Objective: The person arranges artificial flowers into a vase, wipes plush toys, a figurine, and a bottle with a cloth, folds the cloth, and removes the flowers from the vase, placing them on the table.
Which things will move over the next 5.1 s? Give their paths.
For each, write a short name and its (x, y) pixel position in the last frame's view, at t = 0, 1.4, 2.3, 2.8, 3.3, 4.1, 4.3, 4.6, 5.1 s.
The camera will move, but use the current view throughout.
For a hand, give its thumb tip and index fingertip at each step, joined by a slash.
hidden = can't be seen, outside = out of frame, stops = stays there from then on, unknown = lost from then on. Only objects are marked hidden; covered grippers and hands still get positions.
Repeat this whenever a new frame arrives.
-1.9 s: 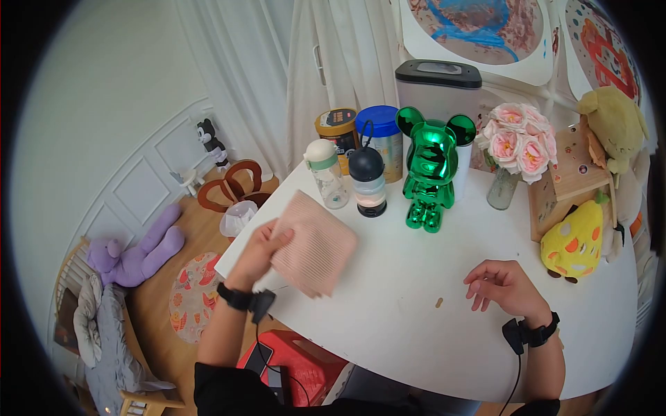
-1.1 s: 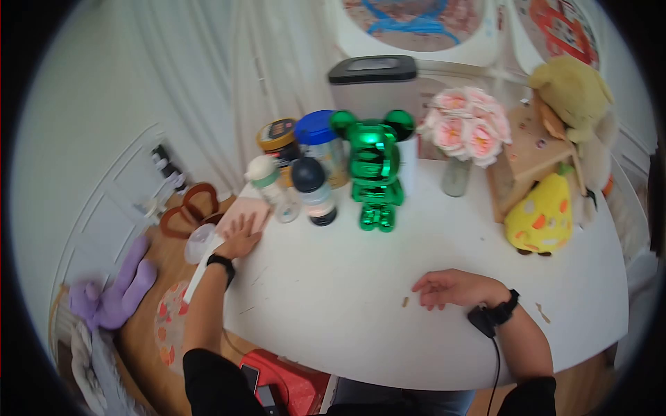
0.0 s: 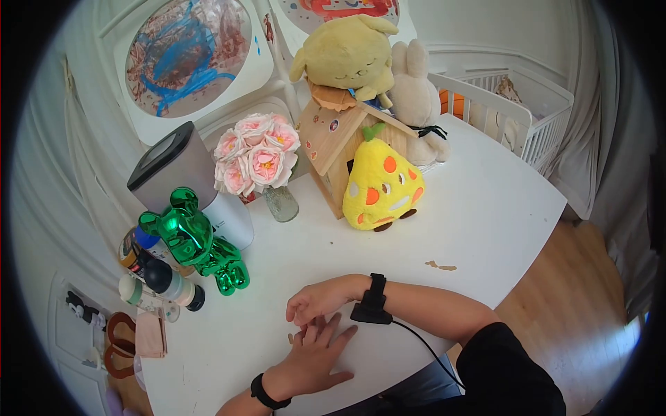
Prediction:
pale yellow dog plush: (347, 57) (438, 34) (466, 231) (466, 231) (466, 231) (466, 231) (466, 231) (485, 207) (488, 189)
white bunny plush: (418, 106) (418, 106) (414, 106) (495, 90) (499, 179) (505, 179) (503, 177) (487, 169) (481, 153)
yellow spotted pear plush: (382, 187) (382, 187) (382, 187) (382, 187) (382, 187) (361, 207) (374, 288) (443, 259) (451, 242)
left hand: (348, 370)/(352, 329) (348, 379)/(349, 335) (349, 378)/(366, 317) (352, 370)/(375, 312) (367, 307)/(358, 266) (354, 223)/(323, 212) (351, 269)/(334, 272) (423, 253)/(396, 253) (349, 301)/(345, 287)
right hand: (296, 323)/(292, 321) (460, 45)/(478, 8) (411, 104)/(418, 83) (494, 82)/(504, 68) (488, 168)/(486, 144) (514, 187)/(517, 159) (513, 185)/(516, 158) (497, 190)/(501, 157) (534, 149)/(530, 130)

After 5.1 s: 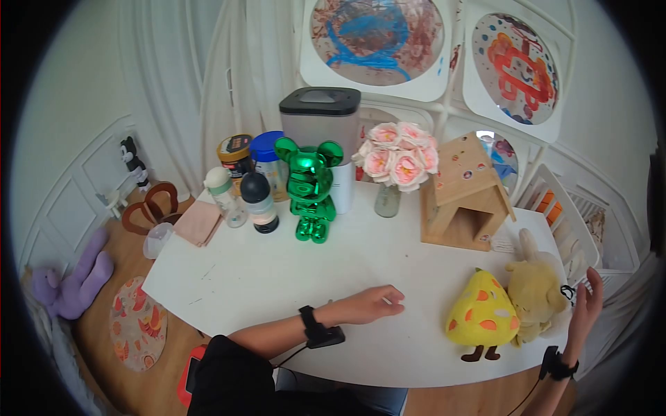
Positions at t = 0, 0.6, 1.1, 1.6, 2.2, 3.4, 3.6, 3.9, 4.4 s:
bottle with dark navy cap: (259, 202) (259, 202) (256, 203) (206, 259) (188, 250) stops
shiny green bear figurine: (310, 188) (310, 188) (310, 188) (310, 188) (308, 186) (223, 230) (222, 228) (222, 225) (227, 229)
clear textured glass vase: (388, 200) (388, 200) (388, 200) (388, 200) (388, 200) (388, 200) (388, 202) (384, 207) (360, 265)
bunch of pink artificial roses: (399, 155) (399, 155) (399, 155) (399, 155) (399, 155) (399, 155) (401, 155) (396, 160) (367, 215)
left hand: (400, 306)/(401, 293) (231, 192)/(212, 168) (222, 208)/(208, 177) (179, 192)/(187, 180) (184, 244)/(172, 226) (217, 256)/(172, 220) (229, 241)/(195, 207) (229, 238)/(205, 208) (212, 264)/(172, 244)
right hand: (580, 288)/(586, 272) (271, 261)/(274, 225) (239, 209)/(263, 183) (209, 268)/(215, 227) (292, 188)/(327, 168) (399, 196)/(416, 186) (383, 193)/(404, 174) (378, 197)/(390, 179) (356, 258)/(363, 226)

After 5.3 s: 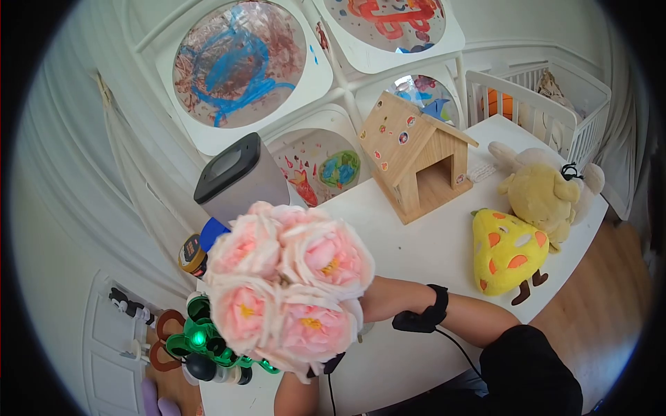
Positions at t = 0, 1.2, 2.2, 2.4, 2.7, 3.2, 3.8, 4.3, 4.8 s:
clear textured glass vase: (360, 324) (284, 267) (271, 296) stops
bunch of pink artificial roses: (288, 286) (198, 265) (321, 255) (333, 250) (325, 252) (259, 267) (277, 264) (292, 253) (308, 230)
pink artificial rose stem with bud: hidden hidden hidden hidden hidden (378, 215) (397, 238) stops
left hand: (302, 292)/(305, 293) (233, 276)/(244, 262) (354, 266)/(359, 255) (355, 265)/(357, 254) (341, 276)/(342, 262) (290, 288)/(271, 254) (325, 290)/(305, 253) (324, 274)/(321, 260) (323, 272)/(317, 252)
right hand: (332, 333)/(302, 282) (279, 280)/(275, 250) (358, 275)/(359, 271) (367, 264)/(364, 260) (369, 276)/(366, 267) (404, 251)/(408, 244) (332, 287)/(322, 278) (329, 301)/(312, 258) (339, 254)/(330, 228)

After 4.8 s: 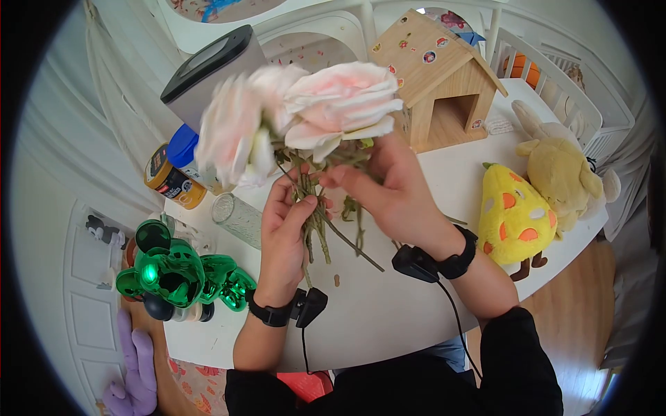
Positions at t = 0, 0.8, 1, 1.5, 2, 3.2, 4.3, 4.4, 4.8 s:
bunch of pink artificial roses: (297, 135) (278, 194) (284, 206) (302, 226) (320, 242) stops
large pink artificial rose stem: (343, 109) (409, 191) (423, 187) (451, 198) (416, 224) (468, 255) (461, 296) (512, 241) (467, 188)
left hand: (307, 196)/(302, 168) (304, 211)/(300, 186) (312, 225)/(308, 201) (324, 256)/(322, 236) (315, 272)/(282, 233) (389, 292)/(388, 282) (354, 222)/(366, 233) (382, 226)/(386, 234) (406, 285)/(392, 248)
right hand: (336, 173)/(328, 136) (428, 233)/(421, 213) (440, 228)/(434, 206) (449, 239)/(444, 217) (412, 275)/(426, 249) (493, 273)/(465, 302) (452, 324)/(450, 328) (480, 275)/(474, 280) (457, 222)/(446, 205)

